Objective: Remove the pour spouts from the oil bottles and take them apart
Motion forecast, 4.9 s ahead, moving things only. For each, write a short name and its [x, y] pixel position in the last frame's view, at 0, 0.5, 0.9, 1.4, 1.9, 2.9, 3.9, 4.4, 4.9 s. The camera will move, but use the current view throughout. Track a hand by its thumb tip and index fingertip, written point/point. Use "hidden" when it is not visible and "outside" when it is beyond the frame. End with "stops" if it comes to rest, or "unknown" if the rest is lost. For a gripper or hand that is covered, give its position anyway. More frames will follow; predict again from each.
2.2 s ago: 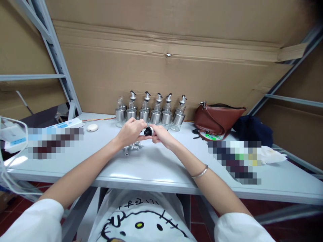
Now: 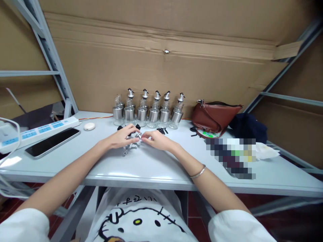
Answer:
steel-sleeved glass oil bottle: [176, 117] [176, 117] [176, 117] [176, 117] [176, 117] [176, 117] [176, 116] [187, 101] [159, 137]
silver pour spout body: [181, 98] [181, 98] [181, 98] [181, 98] [181, 98] [181, 98] [181, 99] [203, 74] [168, 117]
black ribbed spout stopper: [180, 101] [180, 101] [180, 101] [180, 101] [180, 101] [180, 101] [180, 102] [200, 81] [166, 122]
black spout flip lever: [183, 95] [183, 95] [183, 95] [183, 95] [183, 95] [183, 95] [183, 95] [206, 66] hidden
left hand: [139, 139]/[141, 134] [141, 143]/[142, 138] [137, 136]/[140, 138] [138, 134]/[139, 138] [139, 133]/[138, 137] [141, 145]/[143, 140] [137, 132]/[139, 134] [137, 124]/[137, 112] [167, 153]/[165, 135]
right hand: [143, 139]/[141, 141] [144, 143]/[139, 140] [143, 147]/[139, 140] [143, 147]/[139, 141] [142, 146]/[140, 142] [145, 148]/[143, 145] [179, 101]/[180, 100] [195, 74]/[202, 69] [150, 90]/[161, 92]

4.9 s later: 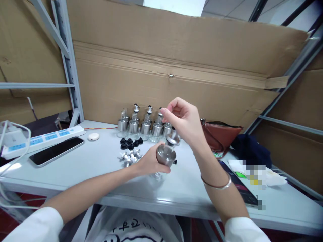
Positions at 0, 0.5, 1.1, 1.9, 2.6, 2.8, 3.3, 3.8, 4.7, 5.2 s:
steel-sleeved glass oil bottle: [166, 156] [162, 156] [160, 157] [160, 164] [162, 161] [163, 166] [158, 175] [163, 167] [171, 136] [186, 134]
silver pour spout body: [174, 136] [169, 138] [167, 136] [166, 135] [170, 133] [172, 139] [169, 134] [171, 131] hidden hidden
black ribbed spout stopper: [172, 141] [168, 142] [166, 141] [166, 139] [169, 137] [171, 142] [168, 137] [169, 135] hidden hidden
left hand: [171, 171]/[169, 152] [171, 166]/[163, 152] [170, 167]/[164, 153] [164, 170]/[168, 162] [167, 168]/[171, 159] [171, 176]/[173, 168] [152, 173]/[171, 173] [166, 174]/[174, 165] [166, 146]/[159, 135] [157, 138]/[154, 133]
right hand: [160, 112]/[169, 114] [169, 100]/[169, 125] [162, 104]/[165, 123] [167, 101]/[173, 123] [165, 100]/[174, 121] [154, 110]/[169, 129] [167, 102]/[177, 121] [187, 101]/[186, 125] [175, 118]/[179, 124] [189, 122]/[192, 126]

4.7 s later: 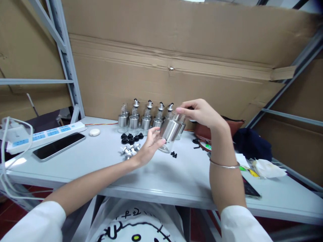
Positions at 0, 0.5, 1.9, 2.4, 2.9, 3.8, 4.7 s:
steel-sleeved glass oil bottle: [171, 130] [186, 129] [179, 126] stops
silver pour spout body: hidden hidden [150, 130] [152, 135] [156, 137] [150, 133] [150, 133]
black spout flip lever: hidden hidden hidden [155, 130] [166, 123] [173, 142] [168, 142]
left hand: [166, 140]/[159, 130] [156, 132]/[154, 127] [156, 137]/[148, 127] [161, 141]/[155, 139] [160, 144]/[157, 138] [157, 137]/[149, 136] [158, 137]/[148, 137]
right hand: [175, 112]/[179, 118] [190, 117]/[193, 120] [151, 130]/[147, 126] [157, 134]/[154, 128] [167, 124]/[166, 129] [176, 144]/[178, 146] [174, 143]/[167, 143]

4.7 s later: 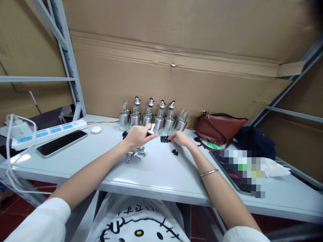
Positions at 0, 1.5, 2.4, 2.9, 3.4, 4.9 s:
small black spout cap: hidden [158, 131] [159, 133] [157, 129] [163, 124] [172, 150]
left hand: [159, 134]/[149, 134] [157, 137]/[152, 139] [154, 133]/[155, 131] [155, 131]/[153, 133] [152, 129]/[150, 130] [154, 134]/[156, 130]
right hand: [175, 140]/[168, 140] [160, 131]/[156, 131] [159, 131]/[160, 135] [157, 131]/[156, 133] [164, 125]/[163, 129] [172, 149]/[175, 150]

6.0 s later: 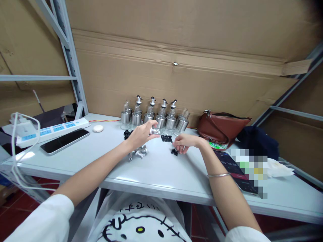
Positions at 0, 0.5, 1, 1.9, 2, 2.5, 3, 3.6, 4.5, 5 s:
silver pour spout body: [155, 131] [157, 132] [159, 131] [164, 121] [165, 122] [155, 130] [149, 143] [145, 148] stops
black ribbed spout stopper: [151, 131] [154, 132] [155, 129] [125, 122] [128, 127] [126, 129] [126, 130] stops
left hand: [158, 136]/[156, 127] [158, 136]/[158, 130] [156, 130]/[156, 130] [128, 124]/[127, 124] [128, 126]/[128, 127] stops
right hand: [170, 146]/[177, 148] [154, 133]/[157, 138] [159, 125]/[164, 137] [164, 126]/[162, 126] [163, 128]/[162, 128] [158, 131]/[154, 129] [153, 145]/[153, 144] [150, 148]/[147, 150] [175, 99]/[173, 99] [172, 106]/[170, 103]

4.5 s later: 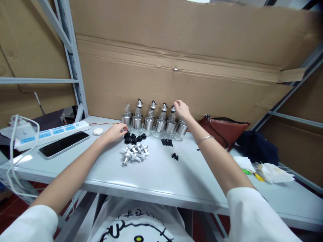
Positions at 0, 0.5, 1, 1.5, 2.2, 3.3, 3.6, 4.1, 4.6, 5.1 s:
steel-sleeved glass oil bottle with spout: [171, 126] [170, 126] [178, 97] [173, 123] [170, 128] stops
right hand: [175, 103]/[173, 103] [172, 110]/[170, 107] [190, 80]/[188, 77] [178, 109]/[179, 105] [174, 119]/[172, 115] [166, 139]/[164, 141] [169, 142]/[167, 144] [177, 145]/[173, 145] [176, 143]/[174, 145] [167, 142]/[163, 141]

